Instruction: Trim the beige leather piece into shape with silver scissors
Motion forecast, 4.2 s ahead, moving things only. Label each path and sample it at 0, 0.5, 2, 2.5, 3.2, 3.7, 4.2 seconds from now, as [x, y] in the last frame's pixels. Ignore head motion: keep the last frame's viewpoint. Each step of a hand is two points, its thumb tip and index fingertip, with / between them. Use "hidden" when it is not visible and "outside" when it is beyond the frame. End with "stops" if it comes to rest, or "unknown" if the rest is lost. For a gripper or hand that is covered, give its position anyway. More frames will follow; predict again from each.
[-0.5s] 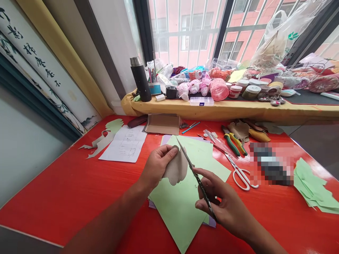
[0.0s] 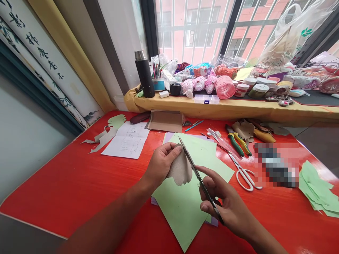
right hand: [198, 199]/[193, 168] [198, 201]/[193, 169] [194, 196]/[191, 169] [194, 194]/[190, 168] [199, 197]/[193, 168] [198, 197]/[192, 169] [199, 199]/[192, 169]

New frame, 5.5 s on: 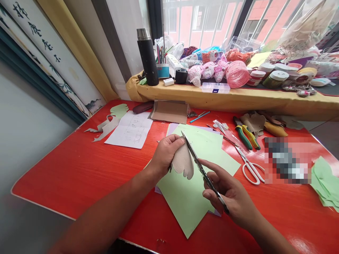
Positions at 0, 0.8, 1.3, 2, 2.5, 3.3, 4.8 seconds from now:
right hand: [202, 187]/[197, 161] [201, 185]/[196, 161] [207, 190]/[198, 161] [209, 192]/[199, 161] [205, 190]/[197, 162] [201, 187]/[195, 162] [202, 187]/[197, 163]

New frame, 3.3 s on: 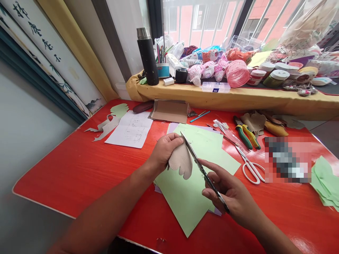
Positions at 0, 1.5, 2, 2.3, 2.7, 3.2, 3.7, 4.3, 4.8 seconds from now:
right hand: [201, 186]/[195, 162] [202, 187]/[197, 162] [207, 183]/[200, 158] [207, 186]/[199, 160] [208, 188]/[199, 160] [206, 189]/[198, 161] stops

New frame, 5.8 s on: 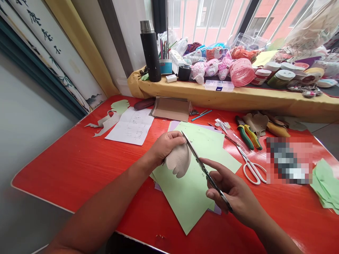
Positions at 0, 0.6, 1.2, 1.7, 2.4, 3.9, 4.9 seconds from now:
beige leather piece: [178, 159] [178, 157] [179, 151] [186, 152] [198, 167] [198, 165] [189, 162]
silver scissors: [204, 170] [207, 170] [210, 166] [217, 161] [217, 158] [219, 158] [213, 161]
left hand: [187, 139]/[181, 143] [187, 136]/[184, 142] [187, 132]/[182, 138] [190, 134]/[185, 140] [202, 148]/[197, 154] [201, 151]/[196, 153] [195, 141]/[189, 144]
right hand: [204, 187]/[198, 161] [210, 187]/[201, 160] [211, 182]/[204, 156] [214, 168]/[210, 150] [213, 165]/[210, 170] [214, 164]/[212, 170] [209, 172]/[205, 164]

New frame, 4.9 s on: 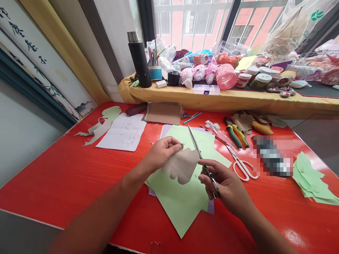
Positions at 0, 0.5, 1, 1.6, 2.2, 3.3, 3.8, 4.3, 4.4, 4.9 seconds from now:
beige leather piece: [181, 164] [171, 163] stops
silver scissors: [203, 162] [200, 164] [194, 169] stops
left hand: [185, 144]/[181, 147] [181, 144]/[177, 150] [180, 143]/[177, 148] stops
right hand: [199, 173]/[197, 165] [200, 181]/[195, 168] [195, 190]/[190, 174] [195, 191]/[189, 175] [194, 191]/[189, 176] [194, 190]/[190, 178] [198, 191]/[190, 176] [194, 193]/[189, 178] stops

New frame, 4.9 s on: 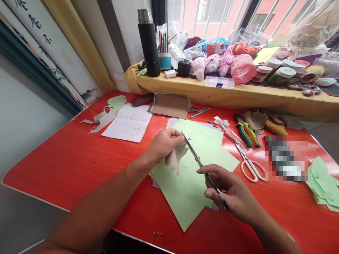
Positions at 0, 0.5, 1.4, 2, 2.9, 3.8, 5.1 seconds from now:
beige leather piece: [176, 155] [176, 154] [176, 155] [177, 155] [195, 162] [203, 159] [210, 164]
silver scissors: [203, 168] [203, 167] [202, 169] [202, 168] [217, 157] [229, 154] [237, 147]
left hand: [185, 137]/[183, 141] [184, 136]/[181, 141] [185, 136]/[182, 142] [185, 137]/[182, 142] [198, 145]/[195, 141] [201, 151]/[202, 147] [218, 151]/[206, 147]
right hand: [201, 188]/[196, 175] [203, 189]/[196, 173] [199, 190]/[194, 176] [198, 188]/[197, 179] [215, 160]/[208, 158] [220, 163]/[223, 168] [247, 157]/[228, 148]

